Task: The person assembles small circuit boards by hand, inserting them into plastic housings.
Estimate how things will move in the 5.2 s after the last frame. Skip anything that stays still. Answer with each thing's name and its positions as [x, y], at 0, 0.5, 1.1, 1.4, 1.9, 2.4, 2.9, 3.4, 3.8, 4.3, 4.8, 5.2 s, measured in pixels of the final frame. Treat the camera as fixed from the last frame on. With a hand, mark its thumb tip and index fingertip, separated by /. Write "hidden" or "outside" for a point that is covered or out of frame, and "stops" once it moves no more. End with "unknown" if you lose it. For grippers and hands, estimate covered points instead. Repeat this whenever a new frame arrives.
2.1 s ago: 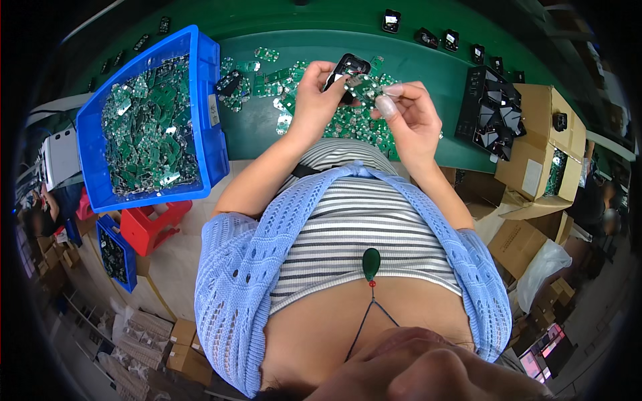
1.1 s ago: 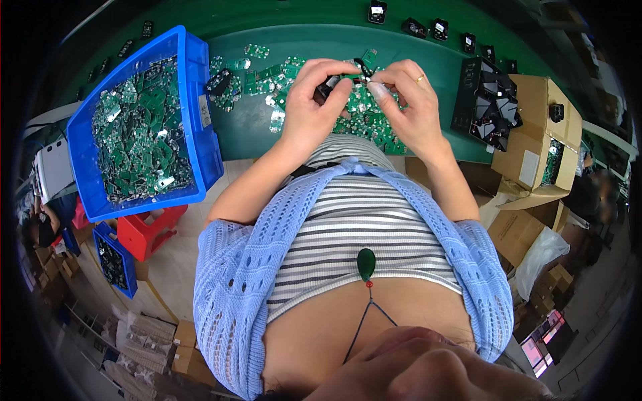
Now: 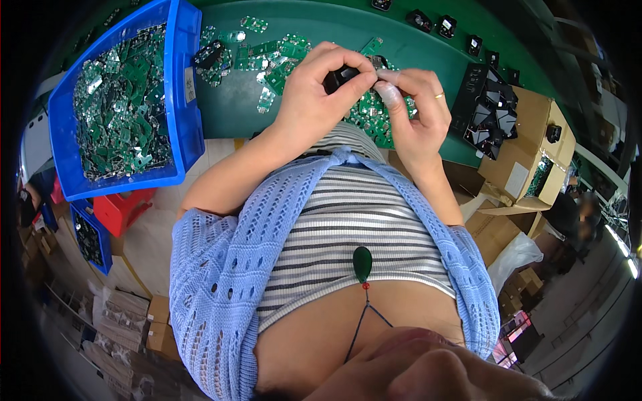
black plastic housing: [346, 77] [347, 72] [356, 69] [354, 63] [350, 55] [370, 61] [354, 53] [357, 66] [345, 66] [359, 46] [345, 26] outside
green circuit board: [377, 65] [369, 62] [373, 59] [372, 52] [370, 45] [385, 52] [379, 56] [348, 90] [347, 84] [362, 40] [345, 22] outside
left hand: [365, 77]/[366, 69] [370, 75]/[372, 48] [370, 66]/[379, 41] [369, 59]/[376, 33] [364, 54]/[366, 30] [375, 62]/[381, 36] [353, 51]/[355, 25] [362, 69]/[359, 52] [351, 64]/[345, 55] [357, 69]/[339, 48] [337, 51]/[334, 30] outside
right hand: [385, 82]/[391, 74] [390, 86]/[396, 78] [391, 87]/[393, 77] [386, 76]/[389, 70] [372, 69]/[381, 59] [386, 61]/[395, 44] [393, 68]/[402, 53] [370, 100]/[366, 81] [373, 96]/[364, 88] [377, 72]/[375, 59] [344, 63]/[352, 32] outside

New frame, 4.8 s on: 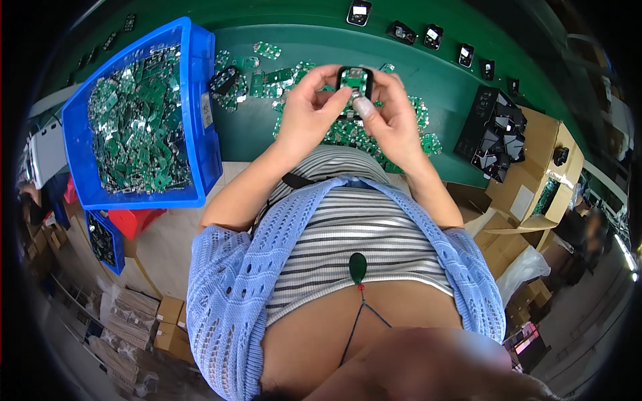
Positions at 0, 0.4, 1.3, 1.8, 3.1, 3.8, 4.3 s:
black plastic housing: [354, 88] outside outside stops
green circuit board: [354, 85] outside outside stops
black plastic housing: [359, 13] [359, 13] [334, 64] [353, 121] [362, 144] [364, 145] [356, 145]
green circuit board: [386, 69] [386, 69] [384, 83] [383, 113] [375, 157] [374, 163] [372, 152]
left hand: [349, 90]/[346, 67] outside [326, 64]/[330, 63] [350, 111]/[363, 106] [361, 116]/[353, 98] [370, 128]/[362, 97] [376, 134]/[354, 102]
right hand: [356, 103]/[363, 70] [397, 21]/[405, 18] [390, 88]/[382, 75] [392, 123]/[386, 115] [397, 137]/[399, 137] [388, 129]/[397, 109] [383, 130]/[382, 116]

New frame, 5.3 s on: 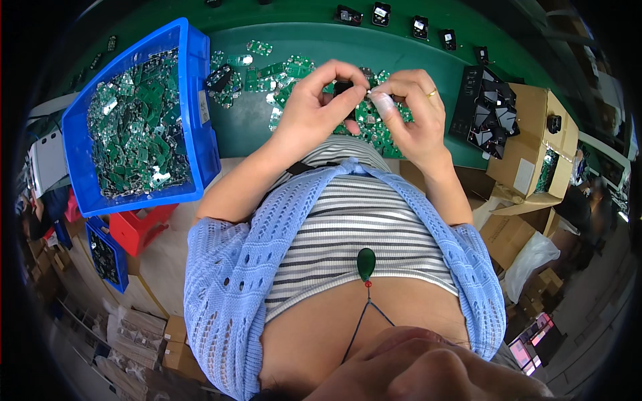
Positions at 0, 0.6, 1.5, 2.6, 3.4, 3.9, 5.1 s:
black plastic housing: [346, 95] [346, 84] [347, 85] [350, 81] [350, 78] [341, 77] [326, 64]
green circuit board: [365, 82] [362, 69] [362, 69] [366, 65] [343, 84] [338, 100] [324, 58]
left hand: [365, 92]/[368, 81] [360, 88]/[364, 58] [364, 89]/[371, 60] [363, 80]/[370, 50] [348, 85]/[355, 65] [350, 83]/[344, 66] [337, 79]/[314, 62]
right hand: [377, 98]/[383, 90] [380, 94]/[387, 85] [390, 100]/[392, 89] [374, 85]/[382, 54] [362, 107]/[368, 84] [361, 116]/[355, 106] [342, 77]/[344, 63]

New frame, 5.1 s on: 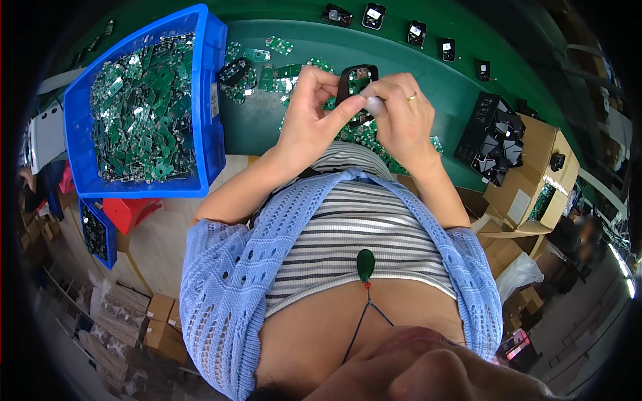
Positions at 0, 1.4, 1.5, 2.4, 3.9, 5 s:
black plastic housing: [358, 92] outside stops
green circuit board: [359, 88] outside stops
black plastic housing: [337, 15] [324, 17] [320, 18] [374, 93] [371, 106] [370, 109]
green circuit board: hidden hidden hidden [416, 114] [410, 103] [398, 90]
black plastic housing: [448, 49] [476, 37] [501, 63] [494, 88] stops
left hand: [363, 102]/[341, 79] [312, 17]/[312, 12] [307, 18]/[306, 15] [358, 91]/[363, 91] [358, 89]/[353, 81] [369, 87]/[358, 76]
right hand: [367, 99]/[372, 87] [469, 40]/[483, 39] [494, 65]/[504, 64] [415, 115]/[421, 108] [430, 111]/[427, 104] [412, 105]/[416, 102]

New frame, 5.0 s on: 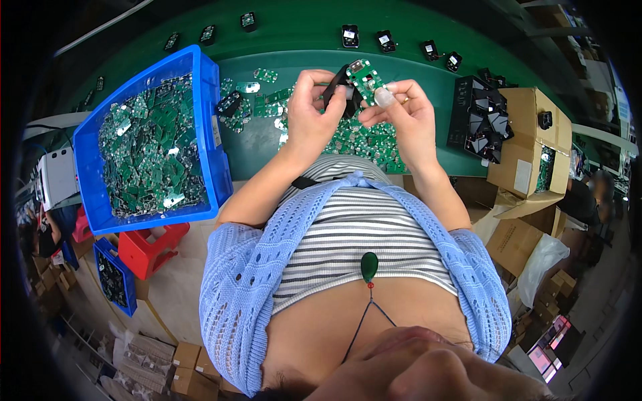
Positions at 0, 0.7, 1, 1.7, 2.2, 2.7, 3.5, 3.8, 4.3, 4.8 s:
black plastic housing: [341, 91] [356, 94] [355, 96] [350, 96] [343, 103] [345, 110] [344, 111] [342, 102] [339, 97] [343, 97]
green circuit board: [367, 81] [378, 87] [375, 95] [363, 96] [355, 94] [358, 99] [356, 100] [356, 98] [351, 90] [355, 88]
left hand: [343, 86]/[332, 79] [357, 100]/[351, 80] [360, 100]/[352, 80] [355, 101]/[349, 77] [357, 105]/[347, 88] [356, 114]/[348, 93] [351, 107]/[357, 85] [347, 103]/[354, 94] [351, 99]/[355, 87] [354, 97]/[350, 90]
right hand: [383, 90]/[386, 87] [389, 96]/[386, 97] [393, 101]/[389, 100] [371, 110]/[377, 106] [369, 103]/[370, 93] [374, 111]/[373, 99] [367, 108]/[369, 98] [370, 101]/[377, 86] [369, 98]/[370, 91] [367, 103]/[368, 91]

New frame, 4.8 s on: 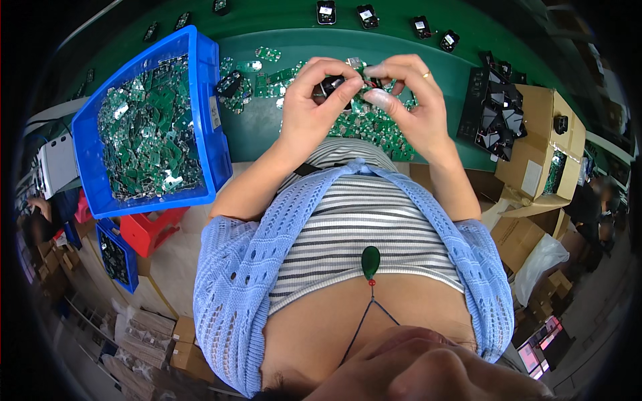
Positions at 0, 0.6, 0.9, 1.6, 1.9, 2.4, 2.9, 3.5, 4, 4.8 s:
black plastic housing: [346, 84] [347, 86] [346, 89] [344, 84] [355, 84] [347, 70] [350, 80] [354, 82] [337, 72] [323, 58]
green circuit board: [359, 74] [363, 75] [364, 76] [364, 72] [370, 74] [361, 63] [341, 105] [353, 91] [361, 63] [323, 55]
left hand: [358, 84]/[354, 76] [355, 82]/[359, 51] [358, 85]/[365, 58] [357, 80]/[366, 53] [364, 81]/[372, 53] [350, 71]/[339, 39] [356, 89]/[352, 78] [345, 90]/[339, 76] [338, 80]/[331, 67] [323, 63]/[313, 52]
right hand: [372, 92]/[374, 79] [385, 93]/[389, 85] [384, 95]/[386, 84] [379, 96]/[385, 59] [374, 87]/[376, 60] [378, 78]/[387, 60] [365, 117]/[354, 103] [369, 91]/[372, 74] [364, 78]/[370, 68] [335, 70]/[337, 51]

